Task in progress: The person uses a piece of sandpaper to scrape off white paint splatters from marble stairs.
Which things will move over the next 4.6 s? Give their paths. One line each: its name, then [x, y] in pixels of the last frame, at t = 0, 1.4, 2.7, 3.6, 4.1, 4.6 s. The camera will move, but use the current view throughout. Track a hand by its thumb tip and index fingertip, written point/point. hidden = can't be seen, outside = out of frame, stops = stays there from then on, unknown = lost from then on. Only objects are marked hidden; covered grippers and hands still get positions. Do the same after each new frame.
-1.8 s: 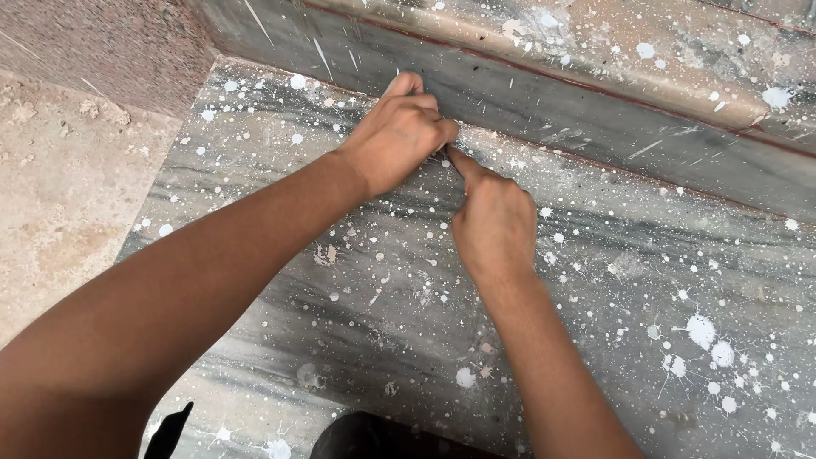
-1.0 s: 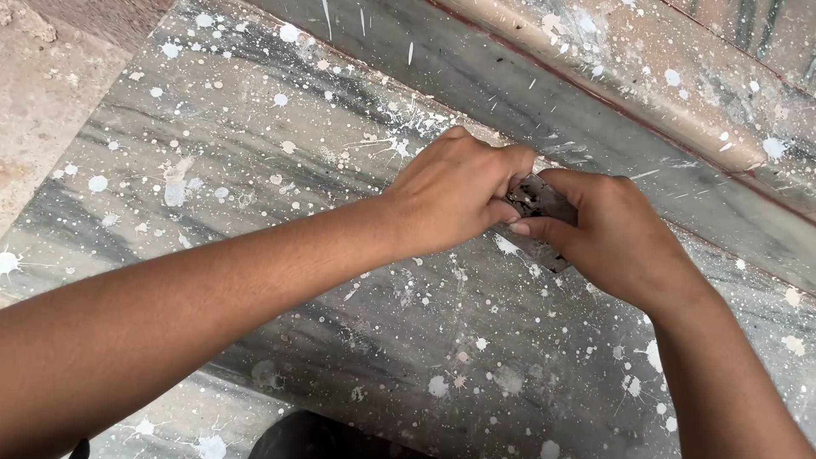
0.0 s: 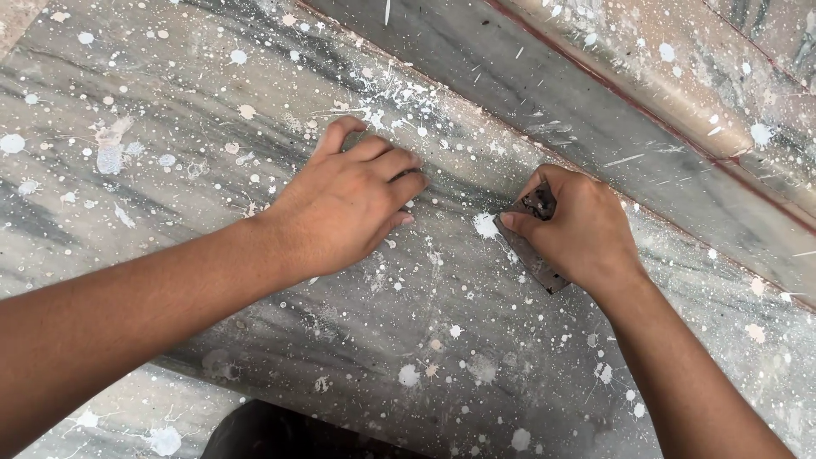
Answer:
small dark rectangular scraper (sandpaper piece): [535, 236] [551, 223] [527, 209] [554, 210] [546, 203] [532, 192]
right hand: [506, 228]/[533, 219] [529, 252]/[507, 245] [512, 225]/[494, 234] [534, 227]/[514, 240] [534, 223]/[513, 230] [525, 216]/[503, 224]

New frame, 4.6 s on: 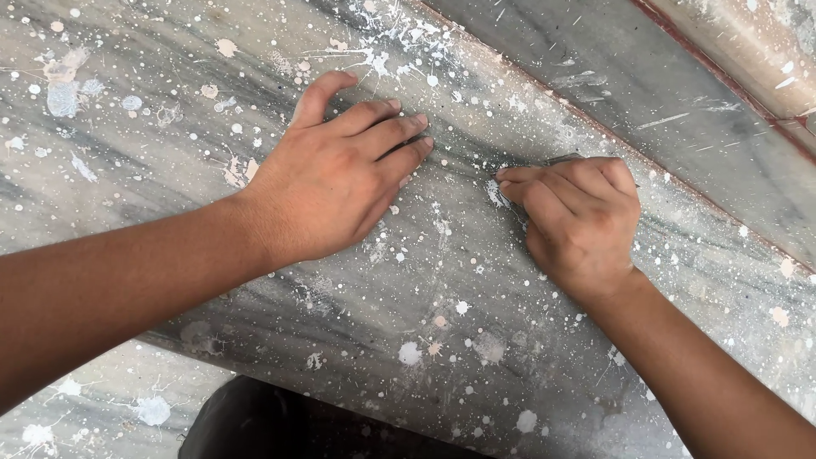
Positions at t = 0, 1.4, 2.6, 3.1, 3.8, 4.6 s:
small dark rectangular scraper (sandpaper piece): [558, 162] [555, 171] [591, 187] [598, 157] [572, 128] [495, 18]
left hand: [389, 182]/[418, 141] [397, 179]/[414, 141] [375, 151]/[394, 109] [327, 87]/[326, 41] [336, 108]/[341, 63] outside
right hand: [546, 190]/[521, 198] [541, 193]/[514, 203] [599, 208]/[569, 199] [606, 168]/[629, 151] [585, 147]/[598, 124] [504, 47]/[522, 38]

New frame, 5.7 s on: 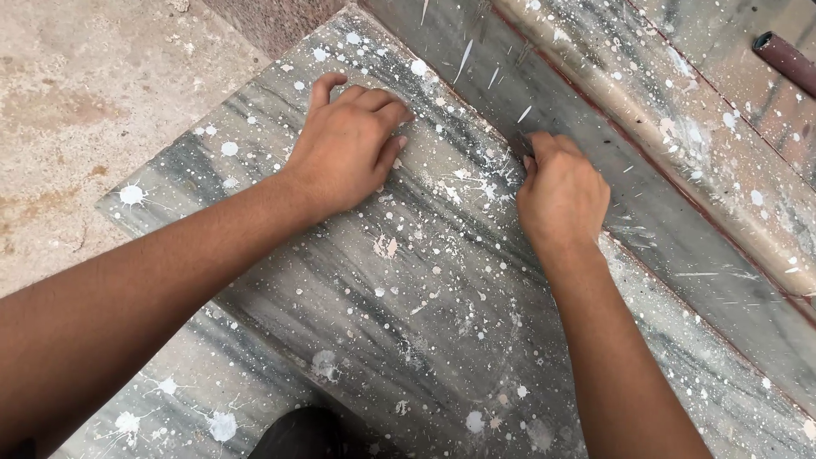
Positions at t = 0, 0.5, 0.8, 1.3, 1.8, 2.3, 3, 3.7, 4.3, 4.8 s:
small dark rectangular scraper (sandpaper piece): [522, 148] [531, 158] [489, 177] [509, 181] [547, 237] [379, 226] [354, 299] [250, 188] [171, 128] [262, 84]
left hand: [395, 139]/[400, 116] [385, 132]/[389, 112] [378, 128]/[382, 108] [377, 123]/[379, 106] [350, 129]/[352, 105] [200, 120]/[196, 89] [141, 79]/[214, 104] [91, 65]/[199, 95] [120, 71]/[225, 79] [54, 90]/[158, 86]
right hand: [530, 162]/[532, 143] [539, 171]/[537, 149] [493, 191]/[483, 168] [515, 199]/[516, 179] [543, 251]/[552, 229] [378, 254]/[392, 206] [366, 330]/[346, 302] [255, 206]/[235, 189] [184, 136]/[158, 126] [299, 72]/[244, 63]

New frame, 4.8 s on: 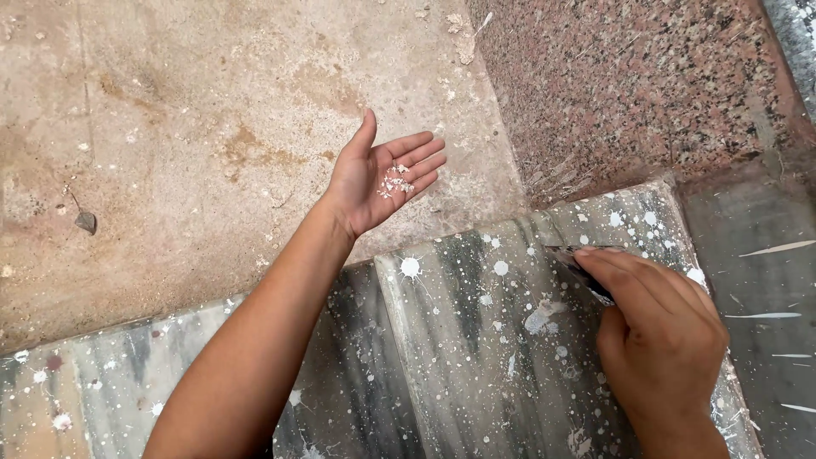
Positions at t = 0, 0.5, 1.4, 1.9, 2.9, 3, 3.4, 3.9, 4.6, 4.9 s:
small dark rectangular scraper (sandpaper piece): [580, 270] [605, 326] [505, 341] [502, 334] [474, 333] [476, 326] [466, 309] [496, 344] [494, 336] [482, 327]
left hand: [366, 111]/[428, 138] [413, 166]/[399, 162] [466, 209]/[528, 247] [467, 212]/[532, 254] [471, 215]/[529, 250] [470, 214]/[528, 249] [468, 213]/[525, 249] stops
right hand: [623, 288]/[584, 251] [625, 346]/[604, 292] [480, 370]/[466, 350] [482, 360]/[467, 340] [488, 356]/[459, 334] [475, 356]/[457, 336] [465, 334]/[452, 321] [497, 362]/[467, 343] [487, 356]/[459, 337] [481, 343]/[454, 325]

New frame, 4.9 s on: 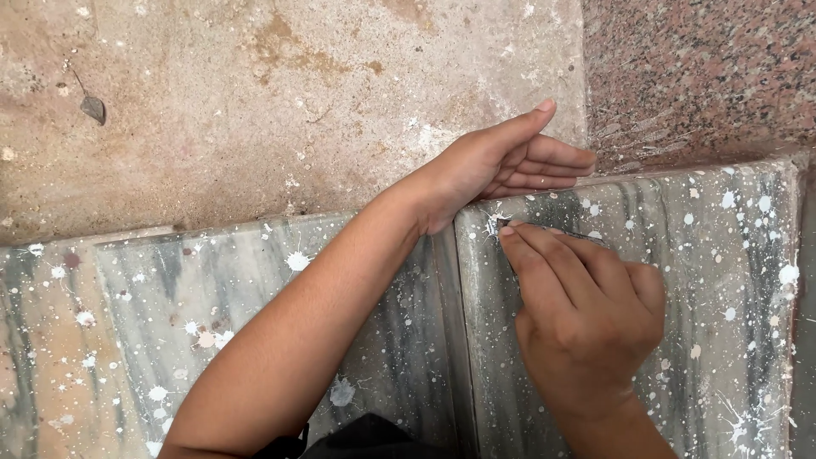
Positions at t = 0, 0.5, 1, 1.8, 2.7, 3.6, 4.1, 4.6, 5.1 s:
small dark rectangular scraper (sandpaper piece): [542, 233] [552, 256] [539, 228] [624, 307] [610, 290] [618, 253] [636, 247] [603, 230] [604, 223]
left hand: [544, 104]/[586, 158] [543, 89]/[583, 148] [536, 95]/[571, 150] [544, 126]/[531, 116] [545, 180]/[550, 154] [546, 170]/[522, 178] [547, 162]/[521, 174] [543, 169]/[520, 176] [544, 176]/[521, 182]
right hand: [537, 251]/[510, 228] [527, 278]/[508, 253] [527, 247]/[508, 226] [639, 334]/[624, 282] [617, 340]/[599, 289] [643, 298]/[613, 258] [606, 260]/[586, 238] [608, 258]/[579, 228] [613, 262]/[582, 221]

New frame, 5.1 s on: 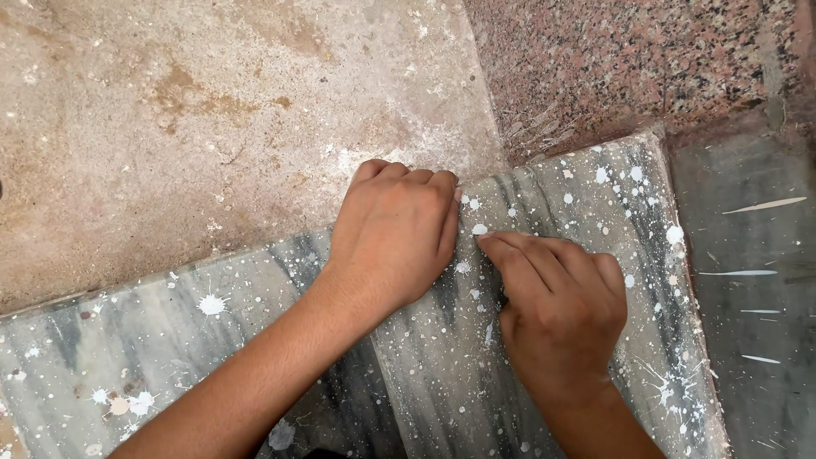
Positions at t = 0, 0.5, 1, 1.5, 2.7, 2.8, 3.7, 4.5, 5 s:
small dark rectangular scraper (sandpaper piece): [513, 237] [506, 251] [586, 269] [590, 261] [559, 268] [551, 257] [538, 240] [549, 238] [578, 252]
left hand: [449, 204]/[433, 213] [447, 206]/[428, 211] [443, 203]/[428, 204] [452, 216]/[445, 188] [454, 204]/[441, 181] [454, 205]/[442, 181] [453, 203]/[436, 182] stops
right hand: [530, 273]/[491, 240] [520, 277]/[485, 251] [589, 278]/[580, 246] [588, 240]/[599, 214] [565, 310]/[534, 267] [560, 295]/[536, 257] [562, 285]/[534, 246] [585, 283]/[544, 246] [568, 277]/[537, 244]

